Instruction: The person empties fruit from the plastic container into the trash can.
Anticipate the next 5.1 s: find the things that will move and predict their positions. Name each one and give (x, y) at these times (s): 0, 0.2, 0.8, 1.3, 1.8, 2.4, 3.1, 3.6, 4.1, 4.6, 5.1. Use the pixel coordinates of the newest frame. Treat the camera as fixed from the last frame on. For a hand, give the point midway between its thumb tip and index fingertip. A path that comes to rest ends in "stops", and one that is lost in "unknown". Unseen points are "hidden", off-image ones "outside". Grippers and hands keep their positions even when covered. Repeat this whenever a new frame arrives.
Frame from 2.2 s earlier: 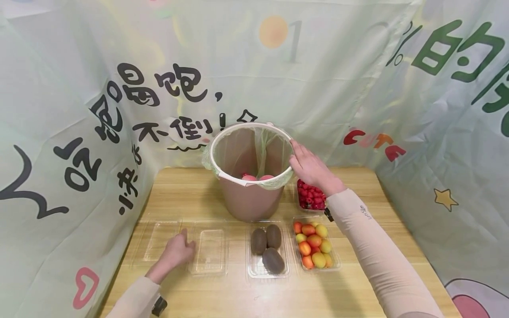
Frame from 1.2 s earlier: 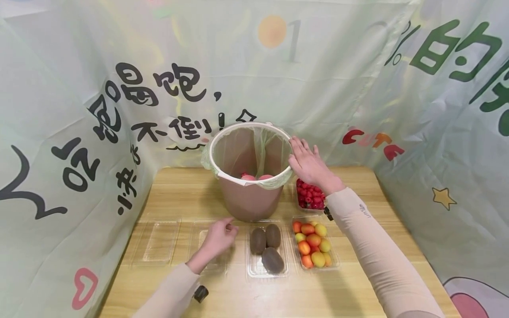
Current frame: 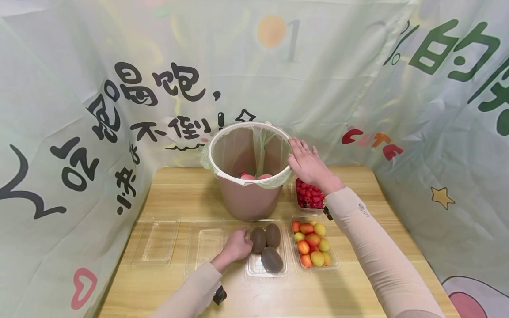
large clear plastic container: (266, 248) (266, 248) (266, 248) (267, 247) (262, 246) (261, 237) (265, 229) (259, 206) (257, 178) (252, 159) (250, 142)
three brown kiwis: (266, 245) (266, 245) (266, 245) (268, 243) (264, 242) (264, 233) (266, 227) (263, 203) (259, 176) (253, 155) (251, 140)
left hand: (253, 237) (255, 241) (254, 245) (255, 240) (250, 236) (244, 224) (247, 217) (244, 197) (240, 176) (235, 156) (234, 138)

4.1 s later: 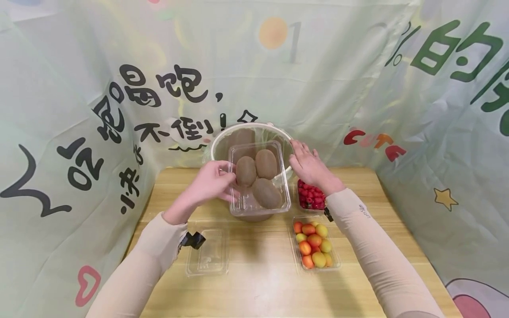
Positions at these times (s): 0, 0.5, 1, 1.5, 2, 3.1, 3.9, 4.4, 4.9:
large clear plastic container: (258, 178) (253, 159) (251, 143) (246, 142) (241, 140) (240, 136) (238, 133) (239, 128) (244, 136)
three brown kiwis: (260, 176) (254, 155) (252, 141) (249, 136) (246, 153) hidden hidden hidden hidden
left hand: (242, 176) (237, 156) (236, 138) (230, 129) (224, 125) (224, 124) (223, 123) (225, 125) (229, 130)

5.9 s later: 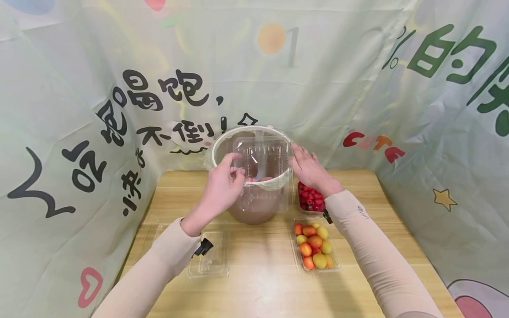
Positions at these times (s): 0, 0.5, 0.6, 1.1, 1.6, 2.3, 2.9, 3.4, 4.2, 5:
large clear plastic container: (264, 173) (263, 197) (265, 203) (267, 219) (264, 224) (262, 251) (264, 260) stops
left hand: (245, 165) (246, 188) (247, 192) (249, 208) (246, 214) (248, 237) (249, 252) (247, 249) (222, 201) (226, 138)

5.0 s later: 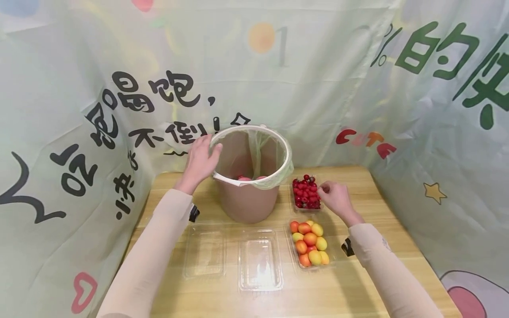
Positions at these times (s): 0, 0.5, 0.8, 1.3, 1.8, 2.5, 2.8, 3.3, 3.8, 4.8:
small clear plastic container: (306, 195) (306, 195) (306, 195) (304, 195) (305, 195) (306, 195) (308, 194) (311, 183) (312, 171) (312, 143)
pile of small red fruits: (306, 193) (306, 193) (306, 193) (303, 192) (304, 192) (306, 192) (308, 191) (311, 180) (311, 168) (311, 140)
right hand: (324, 190) (331, 193) (332, 195) (328, 196) (327, 198) (329, 199) (331, 197) (334, 187) (336, 174) (337, 142)

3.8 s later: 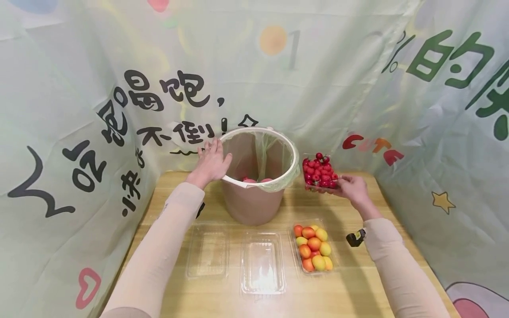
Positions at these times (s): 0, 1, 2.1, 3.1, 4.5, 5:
small clear plastic container: (321, 175) (322, 147) (299, 135) (288, 134) (275, 139) (274, 138)
pile of small red fruits: (320, 172) (322, 144) (298, 132) (287, 133) (273, 141) (272, 140)
right hand: (343, 179) (345, 147) (324, 134) (313, 131) (298, 128) (297, 126)

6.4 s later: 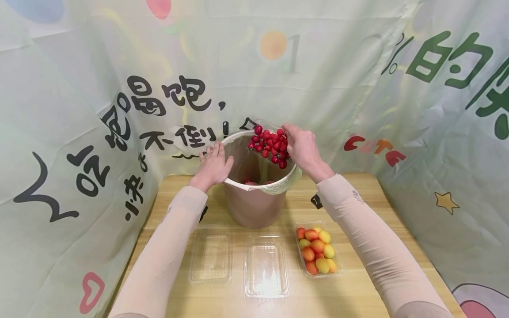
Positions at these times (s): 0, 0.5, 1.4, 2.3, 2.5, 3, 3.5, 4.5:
small clear plastic container: (268, 141) (266, 140) (266, 135) (266, 135) (267, 135) (272, 130) (282, 126) (306, 126)
right hand: (288, 129) (288, 128) (288, 125) (288, 126) (289, 126) (296, 124) (306, 123) (332, 126)

